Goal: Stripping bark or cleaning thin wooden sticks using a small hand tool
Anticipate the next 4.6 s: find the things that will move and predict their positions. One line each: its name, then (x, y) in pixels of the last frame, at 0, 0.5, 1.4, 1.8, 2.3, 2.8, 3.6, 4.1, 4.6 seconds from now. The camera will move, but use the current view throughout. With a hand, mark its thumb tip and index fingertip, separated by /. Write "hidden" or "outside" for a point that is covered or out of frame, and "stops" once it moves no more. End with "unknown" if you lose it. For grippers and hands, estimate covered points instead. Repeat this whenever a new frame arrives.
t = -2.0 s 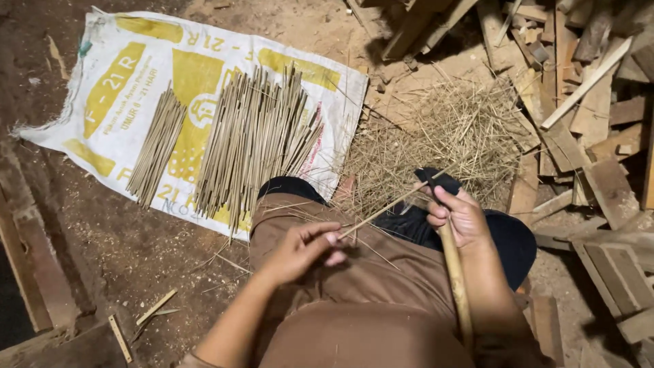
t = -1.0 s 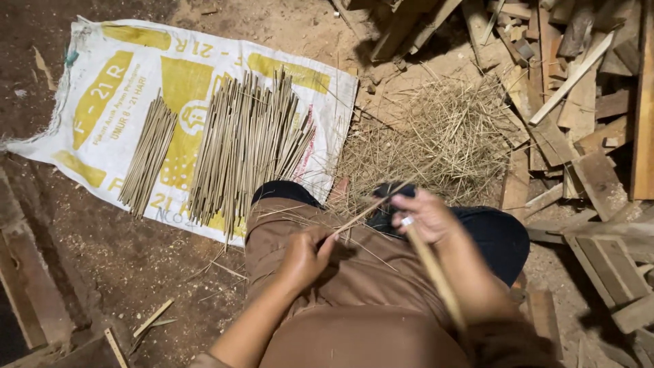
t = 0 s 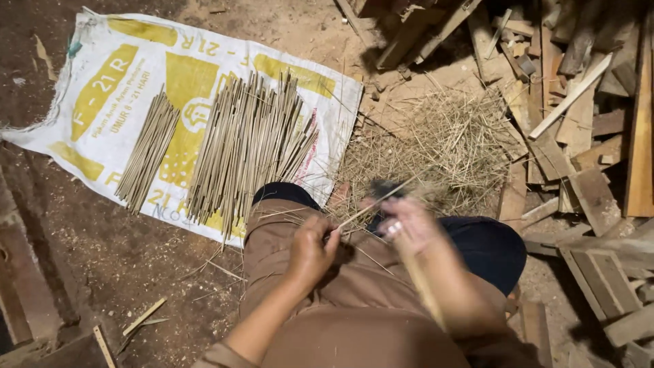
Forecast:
knife with long wooden handle: (414, 268) (460, 253) (385, 270) (420, 249) (341, 204) (266, 170) (369, 176) (420, 214) (435, 249)
thin wooden stick: (374, 204) (379, 202) (361, 202) (331, 219) (262, 192) (189, 175) hidden hidden hidden
thin wooden stick: hidden hidden hidden hidden hidden hidden hidden (235, 148) (201, 160)
left hand: (337, 235)/(335, 232) (329, 242)/(325, 242) (323, 230)/(320, 230) (280, 257)/(275, 259) (225, 244)/(223, 240) (158, 218)/(160, 222) (199, 170)/(198, 170) (240, 162)/(239, 167) (177, 135)/(195, 148)
right hand: (384, 204)/(390, 203) (439, 173)/(437, 171) (346, 218)/(346, 215) (390, 187)/(393, 185) (294, 162)/(296, 160) (210, 137)/(212, 137) (345, 149)/(343, 154) (415, 203)/(401, 208) (417, 203)/(400, 205)

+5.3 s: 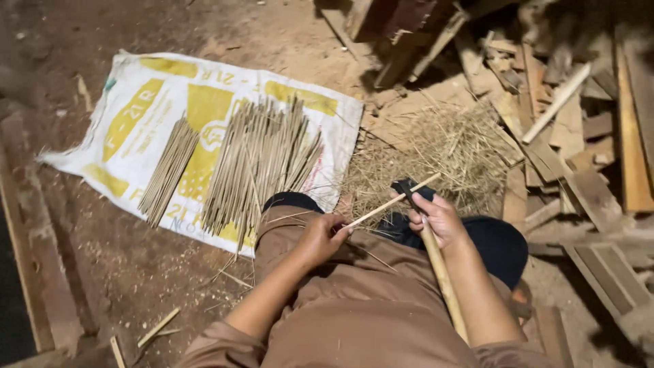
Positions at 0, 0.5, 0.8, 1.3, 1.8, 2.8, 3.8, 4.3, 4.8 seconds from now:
knife with long wooden handle: (436, 261) (413, 277) (467, 274) (426, 275) (400, 272) (446, 264) (477, 250) (460, 258) (426, 276)
thin wooden stick: (392, 201) (399, 199) (398, 206) (399, 193) (398, 190) (384, 202) (388, 209) (387, 211) (380, 217)
left hand: (350, 230)/(348, 226) (356, 231)/(353, 232) (346, 239)/(346, 235) (357, 235)/(359, 233) (356, 233)/(358, 235) (343, 238)/(352, 241) (345, 244)/(356, 251) (344, 244)/(356, 245) (342, 247)/(352, 253)
right hand: (412, 193)/(411, 190) (379, 220)/(378, 217) (437, 186)/(436, 188) (392, 207)/(393, 203) (373, 219)/(379, 217) (417, 184)/(417, 187) (457, 168)/(446, 158) (429, 174)/(430, 173) (387, 216)/(385, 211)

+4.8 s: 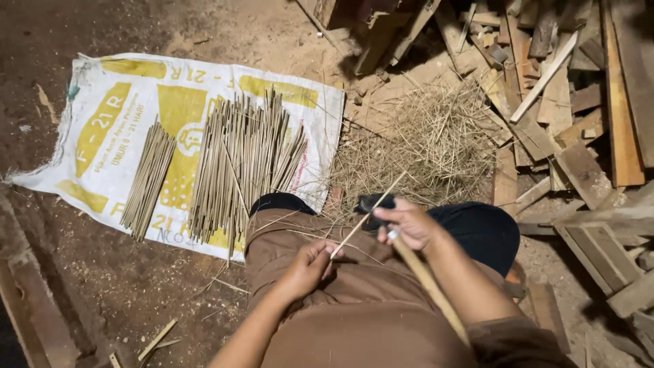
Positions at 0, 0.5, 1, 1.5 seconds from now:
knife with long wooden handle: (419, 271) (463, 249) (436, 263) (458, 266)
thin wooden stick: (369, 214) (339, 204) (294, 202) (385, 195)
left hand: (331, 249)/(343, 254) (309, 241)/(320, 239) (346, 194)/(337, 192) (319, 229)/(320, 205)
right hand: (376, 211)/(374, 207) (446, 172)/(439, 172) (416, 192)/(397, 192) (429, 188)/(424, 176)

